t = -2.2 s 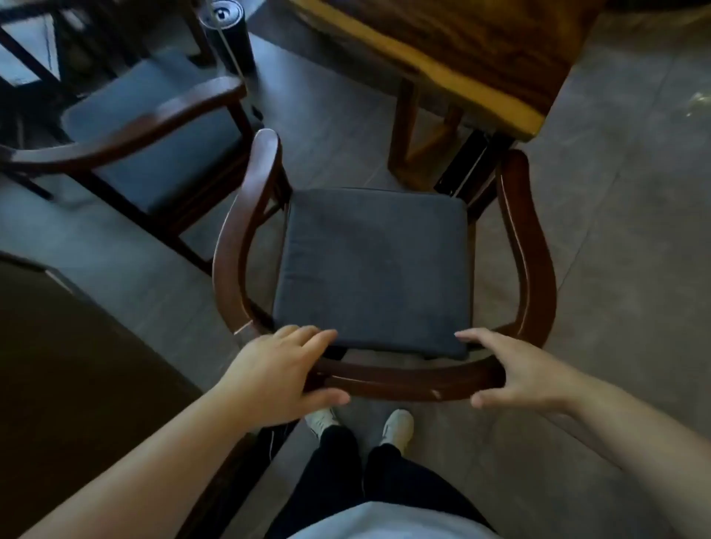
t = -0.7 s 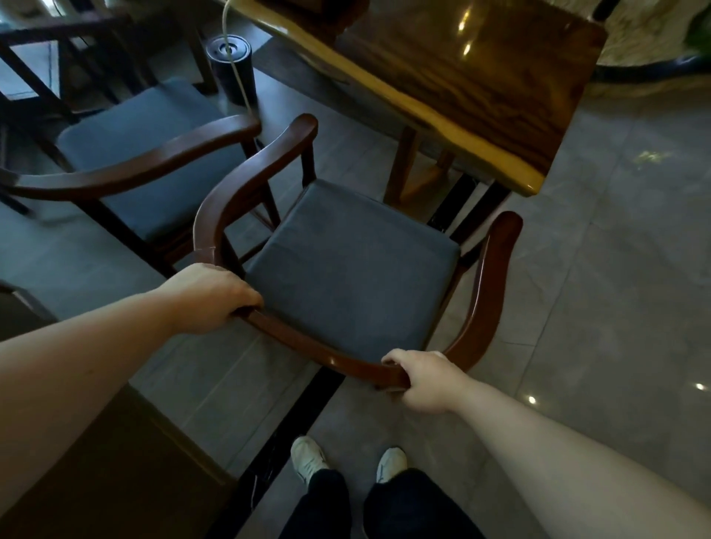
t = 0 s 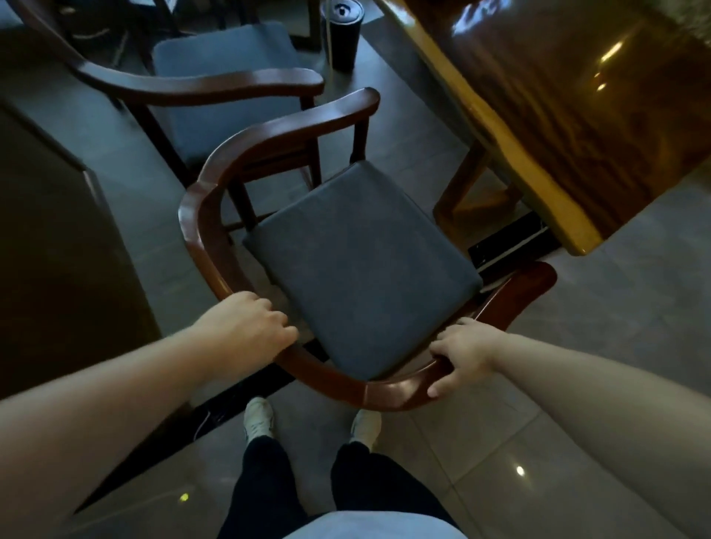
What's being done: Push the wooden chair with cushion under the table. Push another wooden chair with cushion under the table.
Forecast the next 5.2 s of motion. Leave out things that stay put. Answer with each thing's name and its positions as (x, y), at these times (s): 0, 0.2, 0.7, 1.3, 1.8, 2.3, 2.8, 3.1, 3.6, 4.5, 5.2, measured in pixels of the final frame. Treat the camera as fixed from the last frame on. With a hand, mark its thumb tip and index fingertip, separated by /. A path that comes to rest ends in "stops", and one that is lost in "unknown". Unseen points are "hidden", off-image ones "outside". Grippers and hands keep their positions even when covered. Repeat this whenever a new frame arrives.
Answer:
wooden armchair with blue-grey cushion: (362, 268) (371, 270) (382, 266) (339, 227) (332, 223) (350, 206) (251, 45) stops
left hand: (280, 351)/(288, 340) (278, 352)/(284, 346) (323, 373)/(330, 345) (192, 227)/(211, 241) (219, 200)/(255, 230) (238, 149)/(263, 190) (212, 150)/(210, 158) (149, 174)/(136, 125) (15, 84)/(5, 23) (18, 10)/outside (22, 12)/outside
right hand: (425, 391)/(436, 360) (436, 385)/(449, 358) (454, 372)/(460, 344) (242, 320)/(272, 273) (256, 306)/(258, 256) (255, 239)/(259, 212) (226, 228)/(249, 191) (207, 201)/(198, 124) (117, 117)/(85, 30) (110, 75)/(107, 28) (88, 79)/(118, 68)

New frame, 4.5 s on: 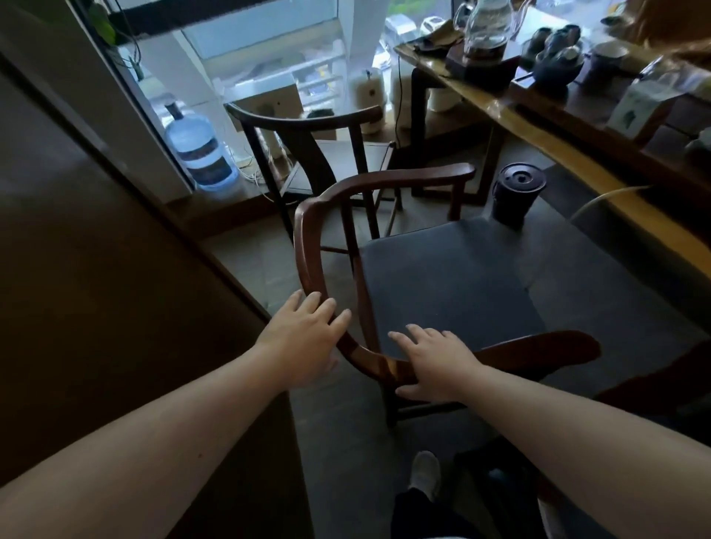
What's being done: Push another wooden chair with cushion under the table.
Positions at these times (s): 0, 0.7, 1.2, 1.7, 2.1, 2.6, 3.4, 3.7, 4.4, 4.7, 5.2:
wooden armchair with blue-grey cushion: (444, 289) (443, 293) (440, 297) (468, 301) (470, 298) (473, 299) (477, 295) (482, 289) (504, 298) (504, 303) (507, 305)
left hand: (342, 356)/(350, 303) (315, 304)/(340, 275) (312, 285)/(321, 286) (360, 303)/(366, 298) (371, 269)/(386, 254) (373, 252)/(380, 251) (347, 247)/(358, 246) (354, 224)/(365, 227) (382, 242)/(387, 238) (381, 253)/(388, 245) (386, 250)/(398, 250)
right hand: (393, 388)/(390, 325) (360, 370)/(372, 332) (362, 378)/(372, 370) (467, 410)/(461, 386) (445, 339)/(457, 324) (370, 322)/(409, 318) (379, 303)/(396, 310) (388, 309)/(403, 306) (446, 351)/(460, 347) (450, 356)/(463, 353) (447, 346)/(470, 337)

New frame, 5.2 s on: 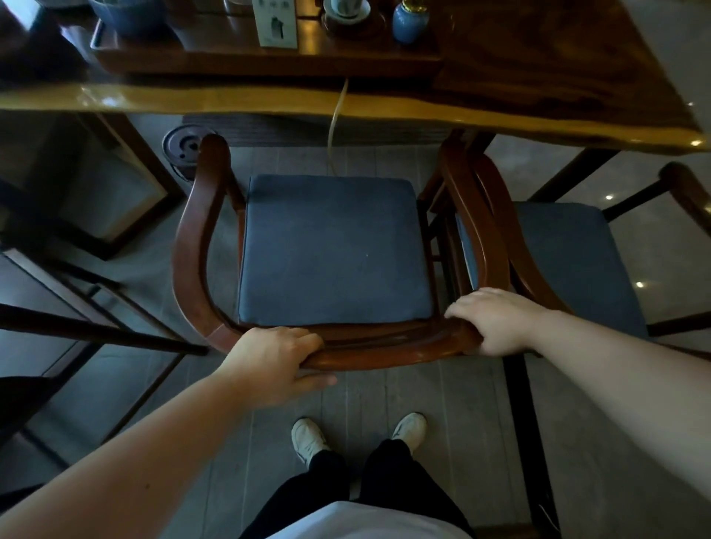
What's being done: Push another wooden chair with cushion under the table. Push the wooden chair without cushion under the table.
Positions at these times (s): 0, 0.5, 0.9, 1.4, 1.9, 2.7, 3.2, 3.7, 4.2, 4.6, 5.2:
wooden chair without cushion: (36, 333) (36, 333) (36, 333) (36, 333) (36, 333) outside outside outside (54, 296) (76, 283) (83, 278)
left hand: (334, 375)/(320, 350) (306, 302)/(283, 249) (185, 312)/(117, 252) outside outside outside outside outside outside outside outside
right hand: (458, 349)/(444, 318) (371, 307)/(360, 245) (276, 280)/(254, 215) (46, 342)/outside outside outside outside outside outside outside/(7, 339) outside

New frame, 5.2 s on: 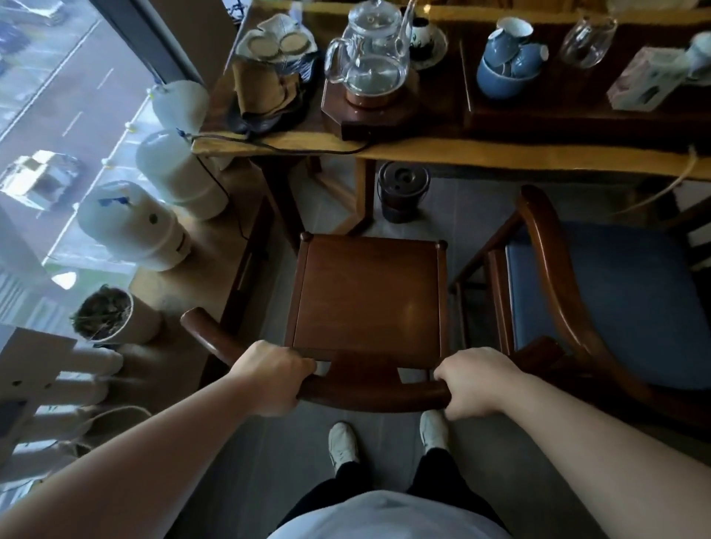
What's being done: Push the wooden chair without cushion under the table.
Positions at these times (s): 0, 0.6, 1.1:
wooden chair without cushion: (369, 300) (389, 284) (394, 290)
left hand: (294, 385)/(301, 380) (331, 354)/(337, 350) (337, 366)/(343, 365)
right hand: (451, 411)/(451, 403) (484, 385)/(480, 376) (494, 400)/(490, 390)

